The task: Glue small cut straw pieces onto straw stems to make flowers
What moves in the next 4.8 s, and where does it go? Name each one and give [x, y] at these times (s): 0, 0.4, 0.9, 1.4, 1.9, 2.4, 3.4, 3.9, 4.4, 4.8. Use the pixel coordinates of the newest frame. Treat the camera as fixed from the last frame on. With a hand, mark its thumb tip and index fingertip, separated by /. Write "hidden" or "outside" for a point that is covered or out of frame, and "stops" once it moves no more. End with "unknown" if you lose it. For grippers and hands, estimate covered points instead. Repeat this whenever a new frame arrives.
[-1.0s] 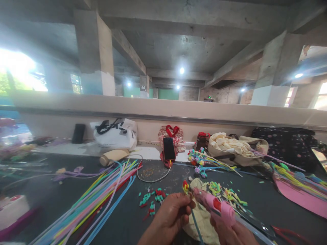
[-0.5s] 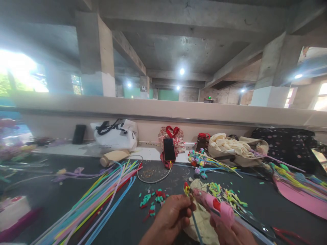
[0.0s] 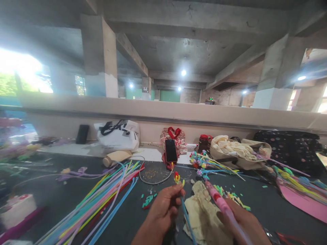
red and yellow straw flower on blue stem: [180, 193] [186, 194] [192, 197] [194, 198] [195, 198] [194, 198] [193, 197] [195, 198] [195, 198] [193, 195]
pink hot glue gun: [221, 203] [207, 222] stops
left hand: [183, 186]/[183, 194] [189, 191]/[188, 201] [194, 193]/[195, 205] [194, 191]/[197, 194] [196, 193]/[198, 199] [197, 193]/[196, 202] [196, 192]/[196, 201] [198, 194]/[199, 205] [197, 193]/[197, 205] [195, 191]/[196, 200]
right hand: [219, 216]/[217, 213] [207, 201]/[205, 203] [195, 193]/[198, 200] [197, 186]/[197, 194] [195, 187]/[197, 196] [194, 188]/[196, 197] [195, 193]/[199, 199] [196, 192]/[200, 199] [198, 191]/[202, 200] [201, 190]/[201, 197]

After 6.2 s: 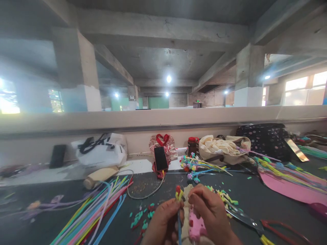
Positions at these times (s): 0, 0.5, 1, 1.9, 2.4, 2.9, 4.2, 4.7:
red and yellow straw flower on blue stem: [179, 206] [180, 205] [181, 206] [182, 210] [183, 211] [183, 211] [177, 205] [179, 203]
left hand: [183, 201]/[183, 209] [183, 204]/[185, 207] [186, 204]/[186, 213] [185, 207]/[183, 225] [188, 207]/[186, 222] [186, 205]/[187, 218] [180, 203]/[179, 201] [181, 202]/[181, 203]
right hand: [192, 196]/[191, 205] [186, 198]/[185, 195] [189, 199]/[186, 202] [188, 204]/[185, 207] [189, 204]/[186, 204] [195, 192]/[191, 191] [177, 214]/[179, 224] [179, 210]/[185, 227]

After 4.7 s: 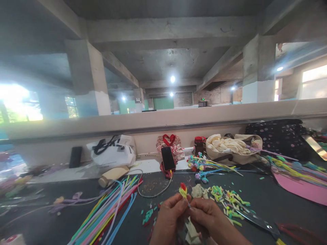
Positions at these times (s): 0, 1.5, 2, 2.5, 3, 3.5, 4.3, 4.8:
red and yellow straw flower on blue stem: [188, 202] [182, 200] [156, 202] [153, 202] [169, 205] [168, 204] [176, 215] [171, 214]
left hand: [190, 201]/[190, 202] [182, 194]/[183, 196] [156, 197]/[160, 196] [154, 197]/[156, 202] [170, 201]/[174, 208] [170, 201]/[170, 209] [179, 209]/[180, 217] [176, 206]/[173, 215]
right hand: [188, 209]/[195, 226] [207, 185]/[207, 186] [194, 209]/[196, 216] [191, 217]/[194, 225] [197, 205]/[198, 212] [204, 191]/[202, 193] [202, 199]/[200, 202] [199, 201]/[198, 206]

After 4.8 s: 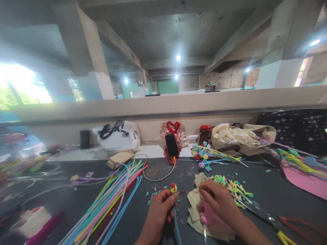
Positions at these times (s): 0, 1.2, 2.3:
red and yellow straw flower on blue stem: [174, 201] [162, 199] [183, 203]
left hand: [179, 194]/[176, 202] [166, 190]/[165, 197] [187, 198]/[187, 207]
right hand: [203, 190]/[201, 195] [205, 187]/[204, 193] [220, 217]/[216, 210]

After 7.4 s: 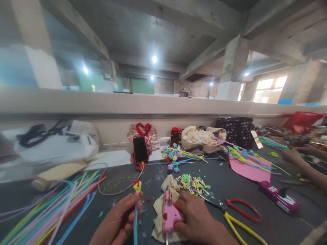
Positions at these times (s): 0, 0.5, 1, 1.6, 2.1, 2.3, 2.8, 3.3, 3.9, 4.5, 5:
red and yellow straw flower on blue stem: [136, 199] [144, 200] [147, 200] [148, 202] [149, 203] [148, 203] [151, 204] [150, 206] [150, 206] [154, 210] [155, 212]
small pale yellow straw piece: hidden hidden hidden hidden [179, 172] [164, 189] [156, 203] [156, 208] [156, 205] [159, 202] [159, 201]
left hand: [139, 198]/[139, 196] [148, 200]/[148, 201] [152, 199]/[152, 203] [152, 198]/[152, 207] [154, 198]/[152, 212] [151, 197]/[152, 206] [153, 199]/[154, 210] [154, 199]/[154, 215] [155, 202]/[154, 217] [156, 201]/[158, 218] [158, 205]/[160, 217]
right hand: [177, 228]/[177, 214] [201, 168]/[195, 168] [194, 176]/[191, 179] [186, 172]/[185, 175] [181, 175]/[180, 176] [167, 191]/[166, 191] [159, 201]/[160, 207] [157, 200]/[160, 207] [158, 196]/[161, 203] [162, 202]/[162, 208] [162, 200]/[162, 207]

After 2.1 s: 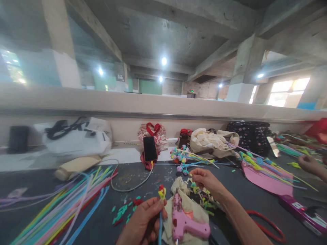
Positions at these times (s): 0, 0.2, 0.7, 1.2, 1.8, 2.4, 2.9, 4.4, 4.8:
red and yellow straw flower on blue stem: [161, 204] [161, 204] [163, 205] [162, 207] [163, 208] [166, 212] [167, 214] [166, 214] [166, 217]
small pale yellow straw piece: [190, 175] [176, 191] [168, 205] [169, 210] [169, 207] [171, 204] [171, 204] hidden hidden
left hand: [167, 200]/[165, 214] [164, 198]/[164, 207] [166, 200]/[166, 211] [167, 201]/[166, 217] [167, 203]/[166, 219] [168, 202]/[171, 221] [171, 208]/[172, 220] [173, 206]/[171, 220] [174, 207]/[173, 222]
right hand: [192, 178]/[191, 179] [179, 193]/[178, 193] [171, 203]/[172, 209] [169, 201]/[172, 209] [171, 198]/[173, 205] [175, 204]/[174, 210] [175, 202]/[175, 210] [176, 205]/[176, 211] [177, 208]/[179, 214]

